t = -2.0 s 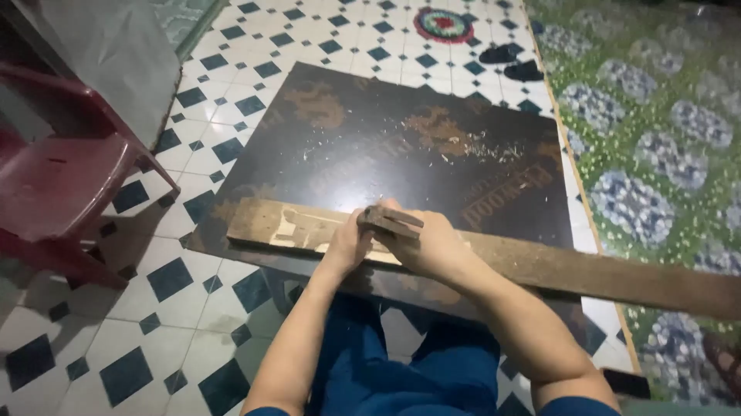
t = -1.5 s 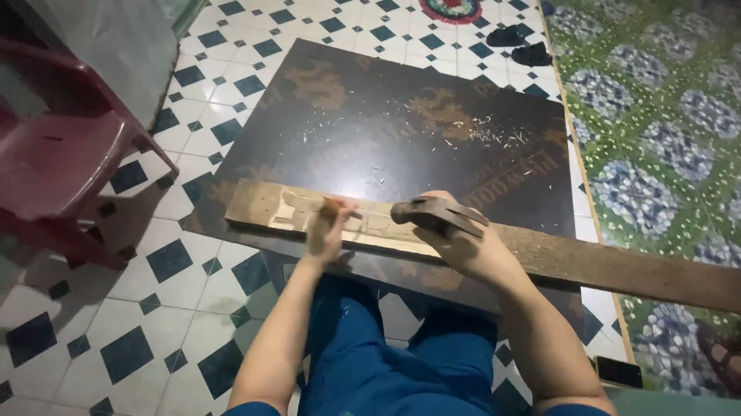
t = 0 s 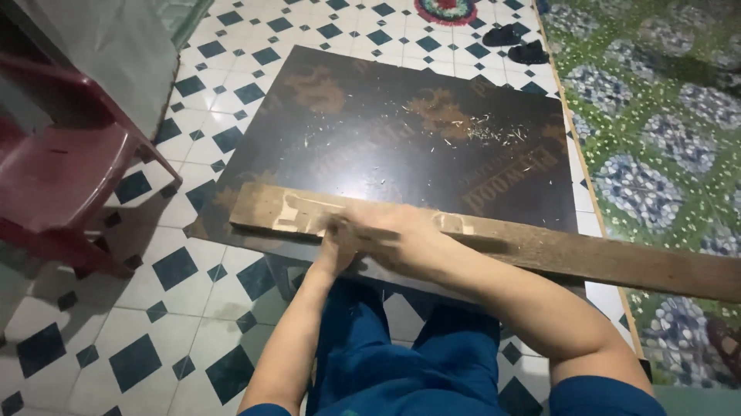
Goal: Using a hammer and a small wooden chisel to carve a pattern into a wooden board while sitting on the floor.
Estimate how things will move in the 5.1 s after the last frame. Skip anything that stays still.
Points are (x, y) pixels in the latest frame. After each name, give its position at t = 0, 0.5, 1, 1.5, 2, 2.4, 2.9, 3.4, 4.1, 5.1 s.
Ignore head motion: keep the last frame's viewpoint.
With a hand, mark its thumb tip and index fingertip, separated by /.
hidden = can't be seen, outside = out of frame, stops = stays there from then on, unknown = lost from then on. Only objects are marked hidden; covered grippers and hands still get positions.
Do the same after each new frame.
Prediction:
claw hammer with wooden handle: (368, 235) (420, 210) (415, 196) (415, 206) (431, 201) (433, 209) (409, 229) (387, 227) (425, 206) (426, 234)
small chisel with orange wooden handle: hidden (345, 203) (336, 210) (327, 228) (339, 225) (342, 235) (353, 246) (333, 230) (299, 205) (354, 248)
left hand: (363, 227)/(364, 226) (355, 200)/(355, 200) (338, 207)/(340, 210) (332, 222)/(331, 220) (343, 223)/(344, 227) (360, 234)/(353, 241) (371, 240)/(366, 239) (374, 224)/(373, 222) (305, 194)/(298, 196) (369, 252)/(361, 235)
right hand: (353, 237)/(353, 225) (403, 226)/(407, 213) (406, 206)/(411, 196) (410, 217)/(412, 220) (409, 209)/(429, 207) (414, 210)/(419, 239) (389, 247)/(384, 206) (383, 233)/(362, 219) (409, 215)/(405, 192) (403, 249)/(396, 221)

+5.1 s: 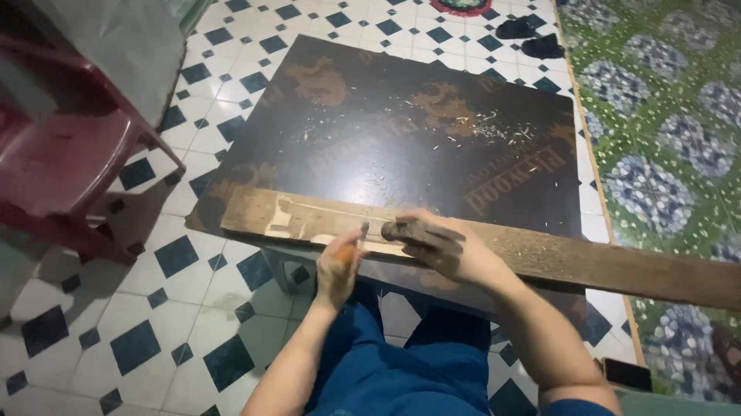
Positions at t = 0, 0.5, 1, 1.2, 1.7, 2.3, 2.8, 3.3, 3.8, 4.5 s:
claw hammer with wooden handle: (423, 236) (426, 300) (389, 331) (382, 323) (383, 332) (407, 313) (380, 298) (394, 313) (447, 287) (435, 300)
small chisel with orange wooden handle: (351, 246) (356, 249) (365, 256) (363, 255) (354, 250) (352, 236) (355, 237) (328, 226) (340, 213) (347, 214)
left hand: (366, 251)/(358, 233) (368, 246)/(355, 236) (375, 254)/(370, 246) (372, 255)/(370, 246) (367, 251)/(359, 244) (362, 236)/(360, 229) (363, 240)/(362, 230) (340, 225)/(331, 217) (351, 220)/(346, 210) (367, 210)/(358, 219)
right hand: (398, 250)/(392, 221) (408, 309)/(405, 275) (368, 313)/(368, 300) (365, 308)/(367, 290) (369, 323)/(367, 306) (391, 315)/(391, 287) (358, 279)/(356, 257) (383, 316)/(370, 292) (426, 296)/(431, 266) (415, 310)/(412, 282)

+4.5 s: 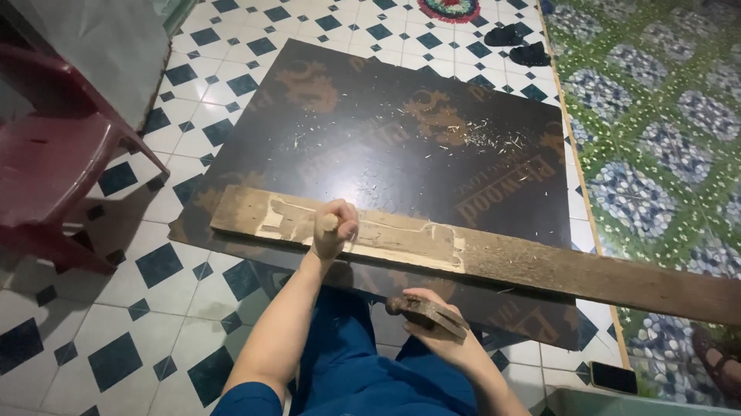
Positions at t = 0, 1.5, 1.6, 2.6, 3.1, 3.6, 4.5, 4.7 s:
claw hammer with wooden handle: (427, 313) (456, 267) (453, 267) (318, 235) (322, 221) (381, 213) (433, 244) (430, 244)
small chisel with orange wooden handle: (337, 225) (300, 229) (304, 229) hidden hidden (299, 226) (322, 231) (321, 232)
left hand: (357, 222)/(349, 230) (287, 216)/(283, 227) (293, 214)/(287, 223) (316, 215)/(314, 219) (334, 225)/(336, 222) (277, 215)/(288, 230) (327, 215)/(317, 228) (328, 214)/(319, 228)
right hand: (407, 324)/(404, 294) (424, 270)/(441, 290) (421, 270)/(438, 289) (316, 222)/(268, 215) (294, 222)/(276, 219) (366, 253)/(362, 224) (399, 254)/(404, 235) (396, 254)/(403, 237)

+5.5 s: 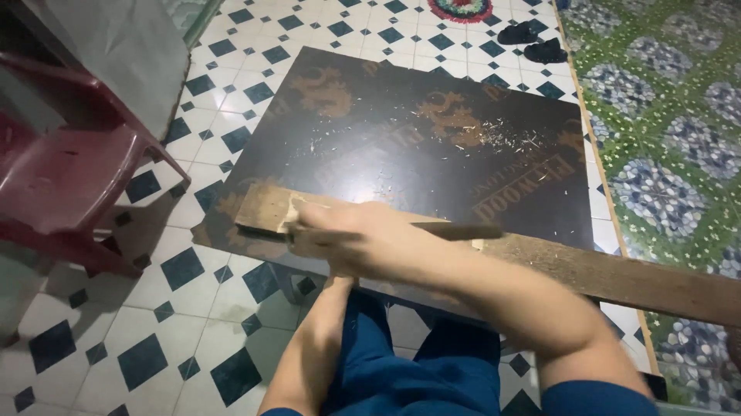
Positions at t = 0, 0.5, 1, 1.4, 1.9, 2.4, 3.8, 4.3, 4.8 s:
claw hammer with wooden handle: (336, 237) (350, 221) (467, 210) (466, 222) (489, 240) (560, 278) (473, 272) (489, 302) (462, 283)
small chisel with orange wooden handle: hidden hidden (343, 238) (376, 222) (413, 234) (419, 249) (409, 240) (337, 232) (338, 237)
left hand: (346, 226)/(340, 230) (364, 221)/(357, 224) (361, 227)/(356, 240) (397, 213)/(388, 220) (437, 232)/(422, 237) (446, 246)/(434, 254) (426, 235)/(415, 244) (350, 219)/(347, 237) (350, 221)/(346, 236)
right hand: (335, 255)/(306, 223) (345, 226)/(356, 226) (450, 220)/(458, 206) (442, 227)/(458, 224) (461, 243)/(467, 242) (544, 289)/(526, 275) (455, 279)/(467, 252) (466, 304)/(475, 283) (430, 290)/(433, 262)

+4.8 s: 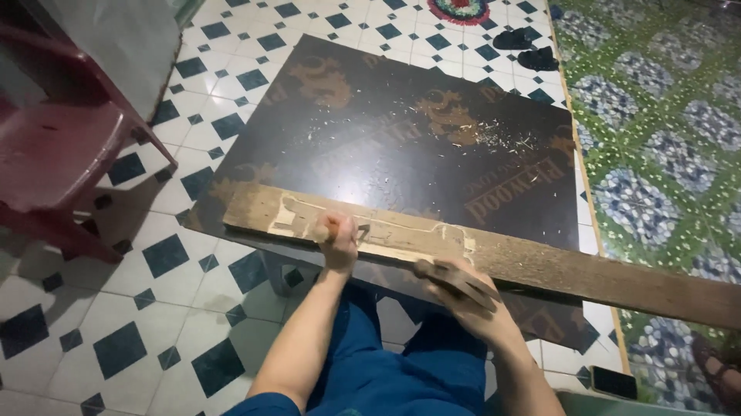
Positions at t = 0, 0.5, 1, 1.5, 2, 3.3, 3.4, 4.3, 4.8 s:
claw hammer with wooden handle: (456, 282) (342, 288) (353, 267) (356, 250) (488, 250) (366, 226) (365, 224) (466, 282) (460, 244)
small chisel with orange wooden handle: (336, 231) (336, 235) (353, 227) (340, 219) (326, 210) hidden hidden (335, 209) (345, 209)
left hand: (348, 216)/(344, 231) (348, 232)/(346, 241) (333, 208)/(334, 221) (313, 191)/(315, 210) (334, 200)/(322, 215) (354, 204)/(345, 225) (352, 205)/(342, 225) (332, 194)/(325, 199) (355, 197)/(349, 208)
right hand: (425, 287)/(428, 260) (336, 255)/(330, 247) (334, 270)/(331, 252) (357, 253)/(353, 244) (457, 256)/(469, 244) (361, 217)/(350, 219) (363, 230)/(352, 218) (438, 293)/(446, 281) (426, 256)/(428, 233)

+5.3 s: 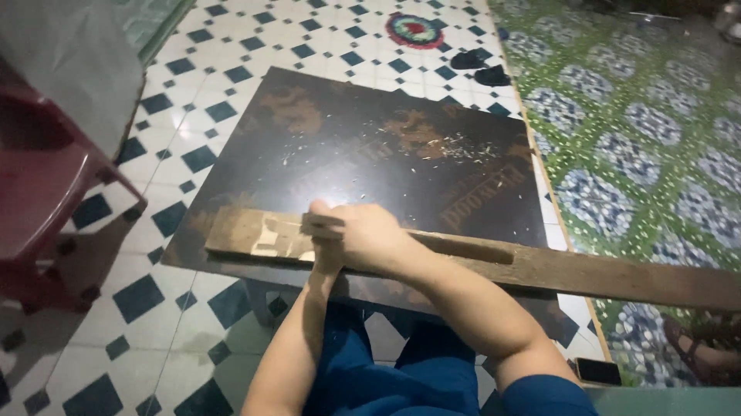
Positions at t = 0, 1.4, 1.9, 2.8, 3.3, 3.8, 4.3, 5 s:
claw hammer with wooden handle: (333, 226) (434, 212) (428, 214) (385, 212) (361, 224) (422, 238) (395, 233) (361, 250)
small chisel with orange wooden handle: hidden (309, 231) (319, 233) (334, 232) (326, 232) (317, 233) (321, 246) hidden
left hand: (357, 216)/(350, 215) (329, 221)/(325, 235) (339, 222)/(332, 235) (353, 222)/(345, 233) (355, 217)/(347, 219) (329, 226)/(325, 240) (345, 233)/(336, 246) (356, 232)/(347, 234)
right hand: (329, 241)/(331, 225) (413, 223)/(412, 215) (406, 224)/(408, 209) (360, 225)/(359, 212) (360, 237)/(360, 232) (390, 247)/(406, 248) (375, 243)/(379, 236) (346, 257)/(341, 236)

